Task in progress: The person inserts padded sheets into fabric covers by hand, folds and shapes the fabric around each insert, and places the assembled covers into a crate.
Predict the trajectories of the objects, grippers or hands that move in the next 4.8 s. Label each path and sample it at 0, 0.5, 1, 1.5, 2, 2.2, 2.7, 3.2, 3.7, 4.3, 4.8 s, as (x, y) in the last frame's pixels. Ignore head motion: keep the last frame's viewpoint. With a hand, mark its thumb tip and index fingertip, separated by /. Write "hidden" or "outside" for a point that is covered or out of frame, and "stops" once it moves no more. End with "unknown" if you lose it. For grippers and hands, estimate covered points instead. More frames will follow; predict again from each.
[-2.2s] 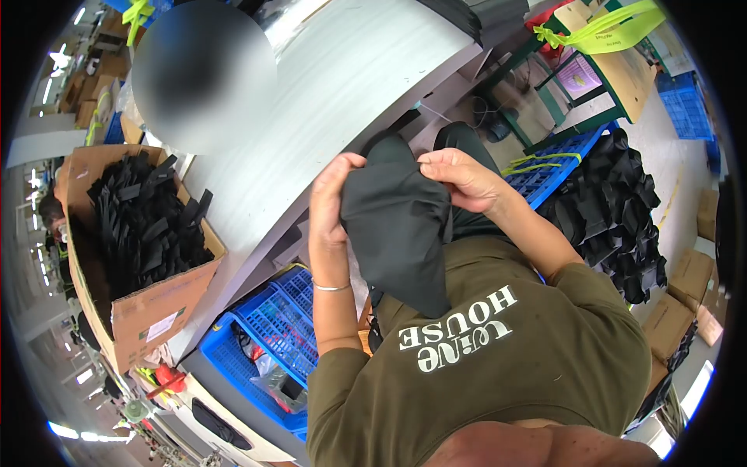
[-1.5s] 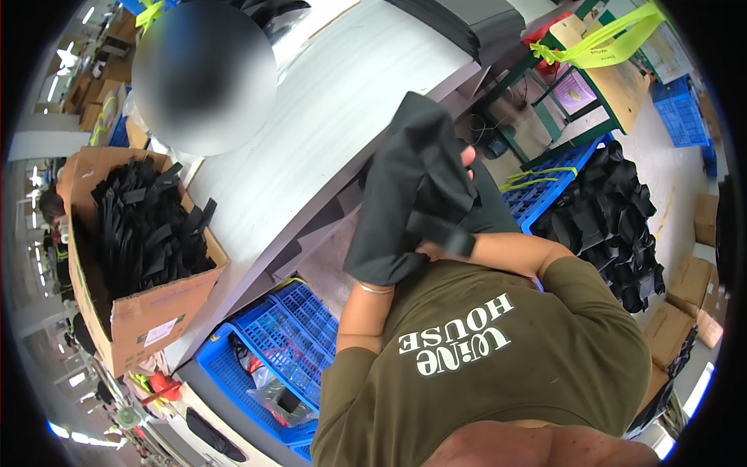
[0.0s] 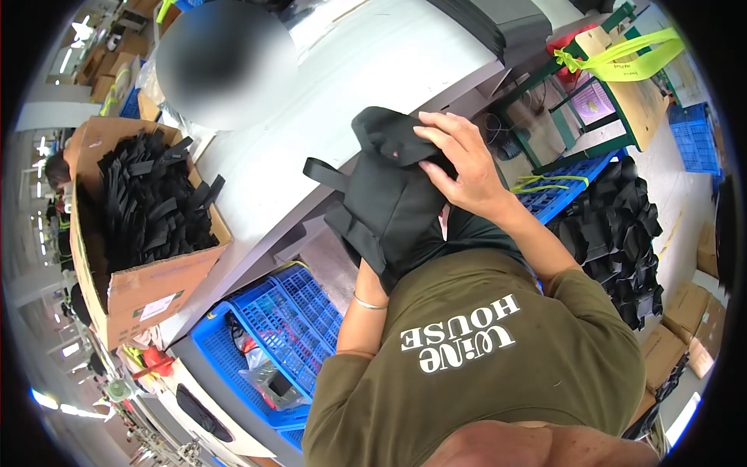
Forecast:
black fabric cover with strap loop: (391, 193) (354, 142) (352, 79) (367, 70) (357, 80) (354, 79) (358, 73) (367, 74) stops
dark grey padded sheet: hidden outside outside outside outside outside outside outside outside (463, 96) (445, 151)
left hand: (387, 193)/(407, 178) (336, 167)/(349, 150) (304, 141)/(305, 131) (331, 91)/(343, 84) (352, 112)/(348, 92) (361, 107)/(354, 90) (343, 114)/(314, 102) (347, 127)/(337, 93) (368, 140)/(329, 123) (409, 144)/(443, 136) (400, 169)/(471, 129)
right hand: (430, 164)/(424, 130) (429, 103)/(437, 100) (419, 73)/(410, 73) (392, 100)/(389, 84) (396, 66)/(388, 76) (378, 78)/(379, 87) (406, 90)/(403, 82) (430, 81)/(428, 65) (486, 10)/(490, 3) (460, 153)/(466, 147) (461, 233)/(468, 230)

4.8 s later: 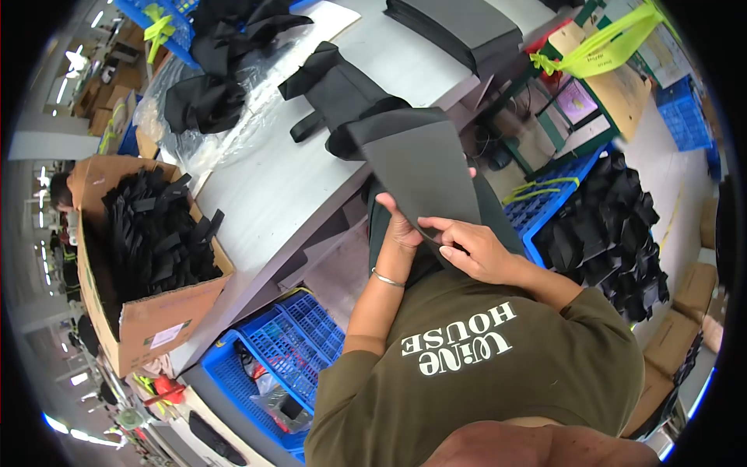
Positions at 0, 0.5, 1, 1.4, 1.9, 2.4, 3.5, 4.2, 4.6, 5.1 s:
black fabric cover with strap loop: (344, 99) (344, 99) (344, 99) (344, 99) (346, 90) (323, 124) (398, 114) (389, 118) (386, 117) (374, 114)
dark grey padded sheet: (423, 173) (377, 201) (387, 206) (425, 181) (397, 149) (370, 167) hidden hidden hidden hidden
left hand: (377, 196)/(445, 149) (366, 215)/(364, 163) (379, 203)/(370, 177) (365, 159)/(352, 150) (380, 147)/(375, 115) (335, 167)/(333, 148) (408, 204)/(371, 166) (398, 187)/(386, 154) (394, 189)/(378, 156) (365, 194)/(350, 172)
right hand: (444, 250)/(451, 246) (451, 216)/(460, 218) (445, 224)/(445, 208) (454, 203)/(452, 180) (416, 164)/(408, 137) (405, 199)/(392, 170) (423, 120)/(409, 118) (416, 125)/(398, 123) (408, 123)/(394, 124) (375, 136)/(374, 117)

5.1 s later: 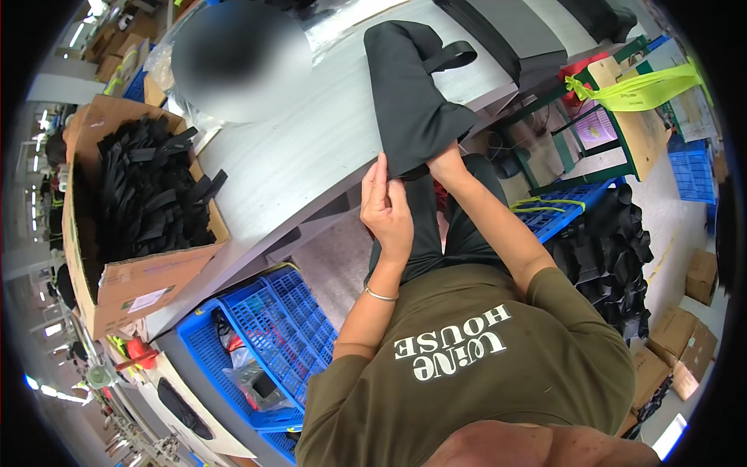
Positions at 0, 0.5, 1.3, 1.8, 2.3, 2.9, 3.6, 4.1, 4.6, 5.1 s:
black fabric cover with strap loop: (411, 99) (403, 102) (390, 109) (381, 108) (373, 117) (380, 138) (415, 192) (460, 212) (483, 231) (602, 285)
left hand: (393, 179)/(381, 153) (401, 176)/(405, 171) (409, 188)/(409, 189) (410, 181)/(416, 185) (409, 151)/(411, 129) (346, 77)/(339, 62) (398, 190)/(388, 166) (446, 207)/(441, 176) (504, 238)/(514, 202) (471, 217)/(472, 209)
right hand: (412, 122)/(413, 102) (397, 155)/(393, 134) (373, 168)/(379, 153) (373, 160)/(375, 144) (390, 192)/(386, 174) (387, 203)/(388, 192) (443, 255)/(433, 240) (538, 218)/(561, 192) (543, 232)/(540, 231) (615, 292)/(618, 284)

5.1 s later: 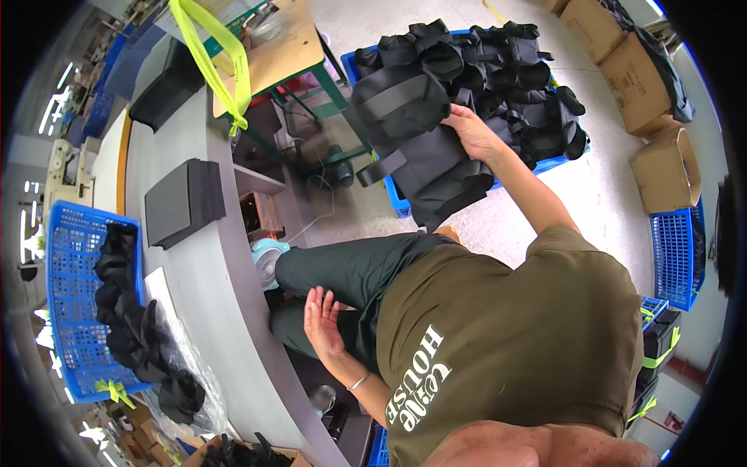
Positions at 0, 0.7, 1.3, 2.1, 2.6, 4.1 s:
black fabric cover with strap loop: (420, 142) (394, 164) hidden hidden hidden hidden
black fabric cover: (181, 397) (181, 397) (181, 397) (254, 340) (263, 299) (259, 329)
left hand: (311, 304)/(313, 290) (316, 309)/(318, 298) (194, 396)/(190, 398) (259, 358)/(246, 353) (308, 316)/(300, 312) (319, 385)/(273, 423)
right hand: (436, 116)/(427, 111) (527, 77)/(531, 69) (330, 195)/(305, 192) (282, 350)/(274, 351) (271, 326)/(265, 326) (255, 414)/(253, 419)

